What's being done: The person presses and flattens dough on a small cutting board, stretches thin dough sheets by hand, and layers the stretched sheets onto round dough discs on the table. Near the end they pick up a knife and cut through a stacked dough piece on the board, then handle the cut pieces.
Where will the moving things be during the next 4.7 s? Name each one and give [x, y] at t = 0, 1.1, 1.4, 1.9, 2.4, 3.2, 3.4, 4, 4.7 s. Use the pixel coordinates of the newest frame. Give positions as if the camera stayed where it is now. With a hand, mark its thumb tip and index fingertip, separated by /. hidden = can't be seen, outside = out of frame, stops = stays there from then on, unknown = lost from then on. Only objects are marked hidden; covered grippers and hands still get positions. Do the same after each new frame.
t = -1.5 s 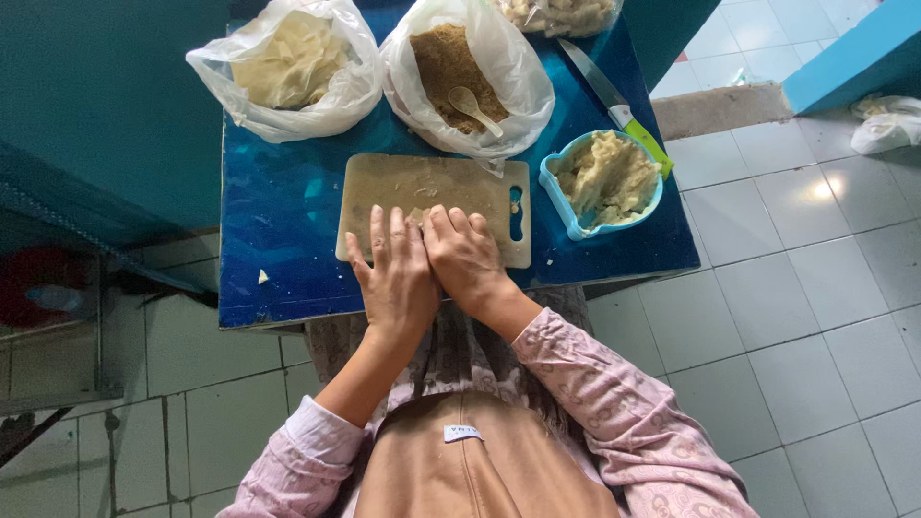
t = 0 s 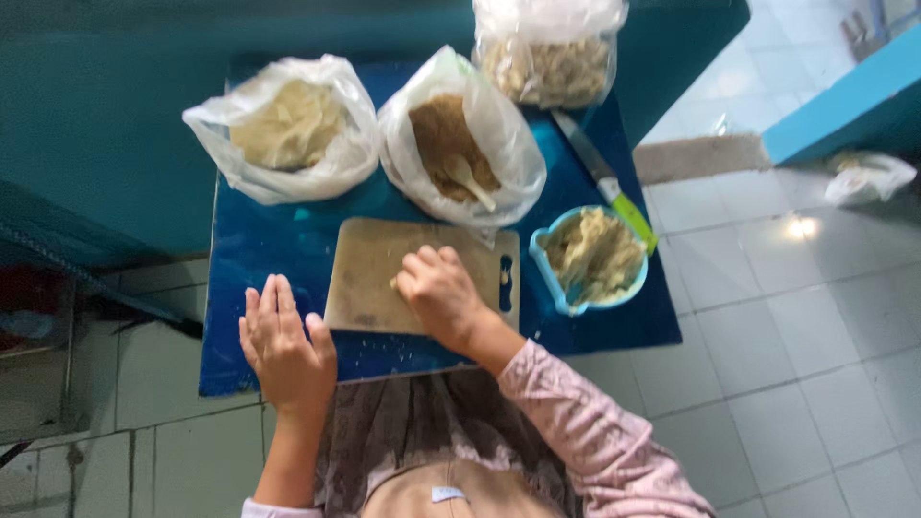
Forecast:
small rolled dough piece: [397, 283] outside hidden hidden hidden hidden hidden hidden hidden
white plastic bag of dough sheets: [285, 132] [285, 132] [296, 135] [289, 135] [285, 126] [301, 135] [298, 133] [308, 129] [283, 115]
stack of round dough sheets: [288, 125] [288, 125] [288, 125] [288, 125] [276, 123] [271, 117] [271, 117] [285, 103] [397, 54]
left hand: [311, 317]/[279, 280] [203, 129]/[135, 113] [227, 147]/[172, 118] [210, 133]/[213, 127] [189, 142]/[203, 137] [261, 150]/[248, 149] [248, 144]/[252, 136] [259, 164]/[258, 149] [223, 145]/[217, 144]
right hand: [401, 291]/[405, 292] outside outside [277, 94]/[266, 92] [277, 142]/[245, 124] [275, 134]/[249, 115] [274, 155]/[241, 120] [271, 64]/[261, 66] [402, 57]/[414, 40]

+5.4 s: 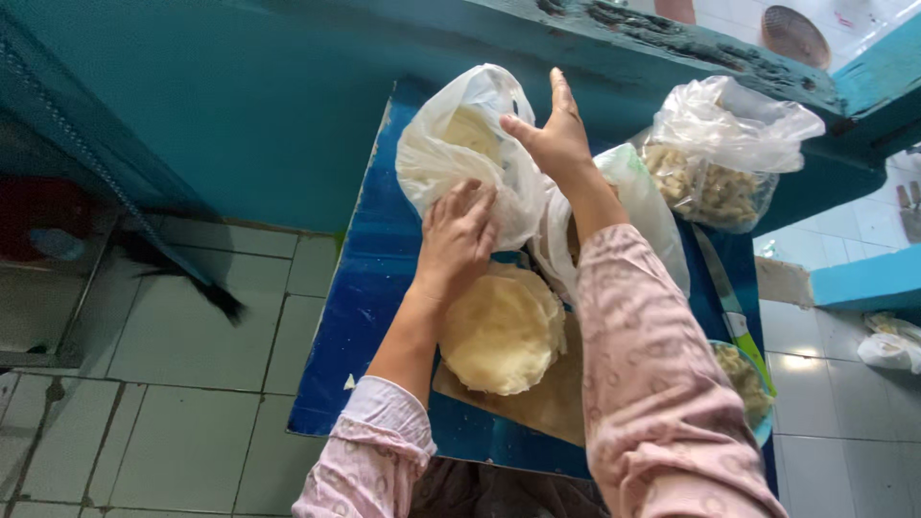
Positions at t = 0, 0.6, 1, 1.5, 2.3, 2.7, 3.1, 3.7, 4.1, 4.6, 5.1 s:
white plastic bag of dough sheets: [468, 155] [452, 167] [457, 177] [452, 158] [440, 159] [444, 159] [443, 169] stops
stack of round dough sheets: [501, 329] [501, 329] [501, 329] [501, 329] [501, 329] [501, 329] [497, 326] [396, 342] [379, 342] [409, 312] [409, 312]
thin round dough sheet: hidden hidden hidden hidden hidden hidden hidden hidden [464, 287] [651, 341] [565, 401]
left hand: [494, 222]/[492, 186] [440, 208]/[448, 192] [429, 224]/[444, 187] [436, 207]/[432, 199] [445, 193]/[428, 154] [432, 187]/[413, 154] [399, 259]/[397, 237] [344, 349]/[390, 316] [360, 345]/[361, 314] [400, 318]/[365, 286] [469, 397]/[458, 378]
right hand: [499, 111]/[552, 48] [456, 221]/[439, 191] [526, 222]/[512, 195] [437, 191]/[427, 144] [472, 138]/[482, 129] [483, 240]/[492, 233] [521, 378]/[492, 337] [418, 366]/[399, 351] [517, 300]/[496, 286] [716, 364]/[685, 321] [602, 403]/[588, 372]

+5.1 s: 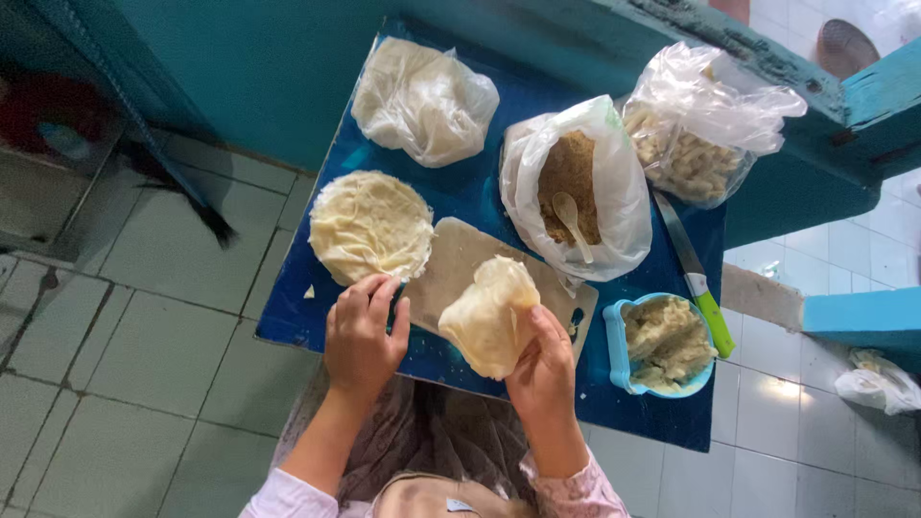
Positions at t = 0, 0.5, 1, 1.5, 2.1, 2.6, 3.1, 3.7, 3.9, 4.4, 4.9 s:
thin round dough sheet: hidden hidden hidden hidden hidden hidden [429, 350] [586, 313] [482, 291] [473, 307] [473, 307]
thin round dough sheet: [491, 317] [492, 312] [491, 316] [470, 342] [453, 332] [420, 337] [387, 341] [235, 300] [273, 310] [389, 328] [411, 333]
left hand: [405, 302]/[395, 281] [402, 302]/[397, 281] [408, 309]/[409, 292] [438, 346]/[463, 343] [408, 323]/[438, 317] [381, 333]/[408, 308] [379, 320]/[387, 325] [195, 289]/[211, 271] [213, 292]/[231, 282] [350, 334]/[374, 315] [393, 360]/[397, 303]
right hand: [522, 321]/[518, 296] [541, 318]/[524, 303] [524, 322]/[528, 300] [460, 361]/[450, 347] [491, 351]/[490, 345] [476, 334]/[453, 312] [456, 340]/[444, 318] [585, 339]/[600, 319] [475, 326]/[467, 313] [407, 388]/[409, 372] [427, 366]/[426, 359]

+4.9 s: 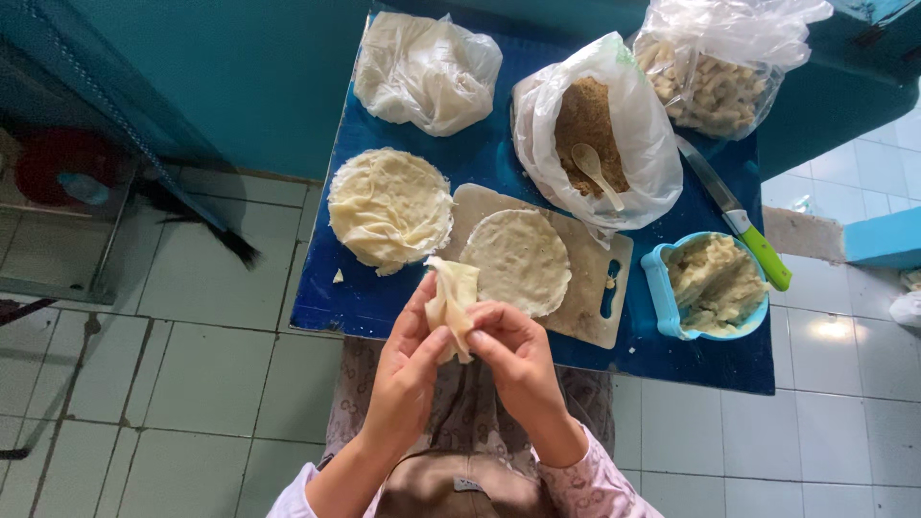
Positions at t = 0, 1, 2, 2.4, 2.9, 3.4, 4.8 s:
thin round dough sheet: hidden [466, 352] [494, 245] [518, 285] [530, 253] [516, 256] [520, 260]
thin round dough sheet: [453, 304] [368, 340] [354, 370] [446, 305] [429, 254] hidden [449, 313]
left hand: [440, 332]/[433, 277] [314, 304]/[339, 284] [326, 320]/[365, 303] [501, 297]/[526, 253] [489, 217]/[490, 208] [467, 293]/[485, 280] [470, 297]/[473, 279]
right hand: [475, 336]/[473, 329] [525, 350]/[497, 324] [515, 257]/[510, 244] [550, 251]/[534, 237] [567, 214]/[560, 200] [548, 305]/[541, 291] [536, 329]/[517, 312]

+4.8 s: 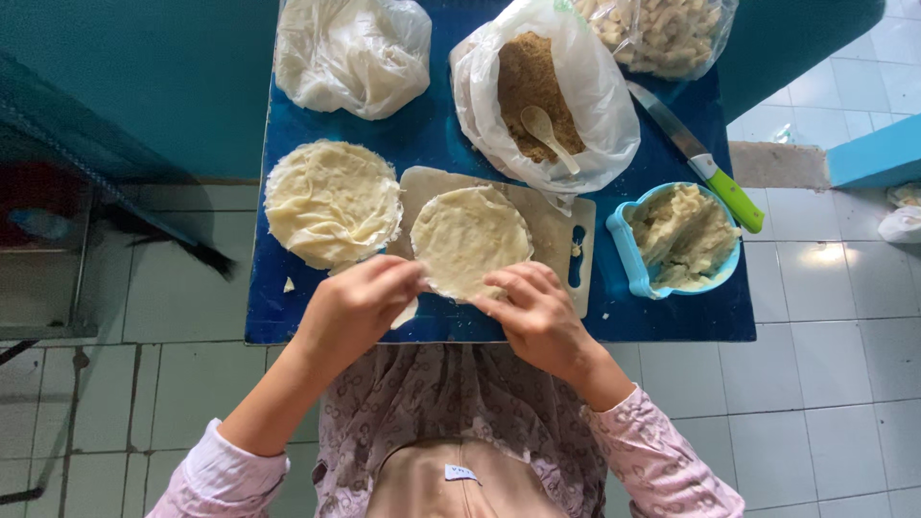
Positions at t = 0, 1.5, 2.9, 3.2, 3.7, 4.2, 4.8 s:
thin round dough sheet: [401, 309] [473, 250] [459, 243] stops
thin round dough sheet: hidden hidden hidden [319, 200] [331, 199] [365, 135] [356, 278]
left hand: [420, 290]/[420, 271] [422, 226]/[425, 212] [289, 242]/[283, 237] [336, 262]/[333, 247] [351, 261]/[345, 254] [350, 259]/[342, 248] [278, 259]/[355, 237]
right hand: [499, 311]/[476, 297] [529, 235]/[521, 217] [376, 260]/[374, 248] [347, 226]/[352, 223] [357, 151]/[356, 152] [415, 75]/[403, 71] [379, 378]/[365, 360]

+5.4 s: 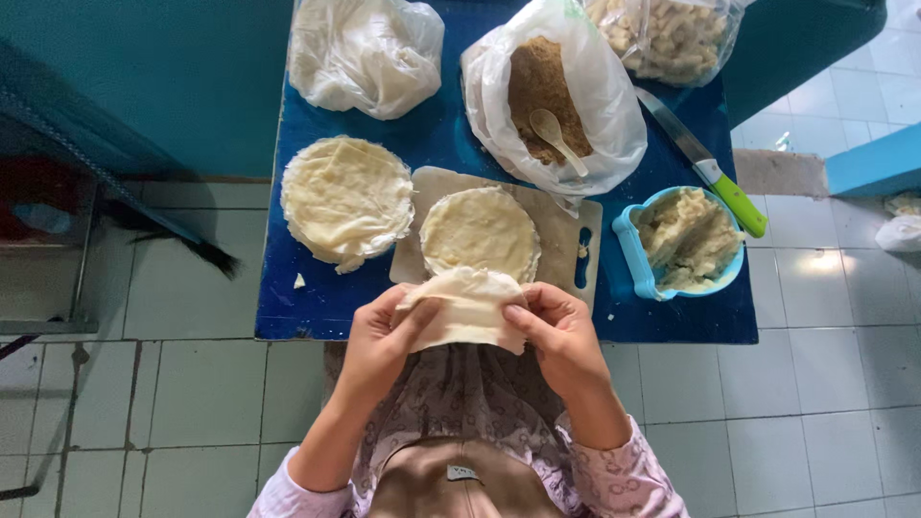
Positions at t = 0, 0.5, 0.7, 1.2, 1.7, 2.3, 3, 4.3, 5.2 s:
thin round dough sheet: [463, 308] [484, 242] [483, 242] [480, 237] [480, 237] [480, 237] [480, 237] [480, 237] hidden
thin round dough sheet: hidden hidden hidden hidden hidden hidden [364, 165] [464, 304] [483, 244]
left hand: [435, 302]/[445, 296] [456, 210]/[449, 207] [449, 218]/[443, 209] [272, 240]/[278, 237] [344, 257]/[336, 244] [303, 253]/[290, 244] [325, 255]/[317, 241] [432, 296]/[434, 272] [443, 220]/[439, 217]
right hand: [512, 310]/[507, 304] [510, 214]/[514, 206] [510, 221]/[517, 206] [369, 260]/[366, 253] [341, 213]/[341, 207] [337, 249]/[339, 235] [400, 142]/[394, 141] [511, 295]/[510, 289] [523, 225]/[526, 221]

